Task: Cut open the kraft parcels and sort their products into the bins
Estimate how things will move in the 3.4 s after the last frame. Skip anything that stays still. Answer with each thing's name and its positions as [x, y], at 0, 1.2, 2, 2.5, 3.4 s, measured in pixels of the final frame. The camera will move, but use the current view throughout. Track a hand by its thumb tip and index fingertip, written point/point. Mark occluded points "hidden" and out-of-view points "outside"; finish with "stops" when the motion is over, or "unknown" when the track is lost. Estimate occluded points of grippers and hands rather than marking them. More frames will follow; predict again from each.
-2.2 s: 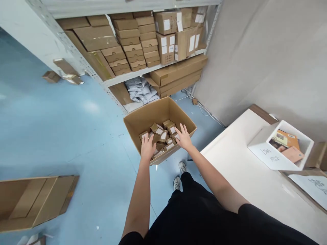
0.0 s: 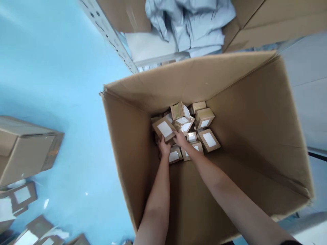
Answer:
small kraft parcel with white label: [165, 129] hidden outside outside outside
left hand: [169, 143]/[162, 134] outside outside outside outside
right hand: [175, 138]/[172, 129] outside outside outside outside

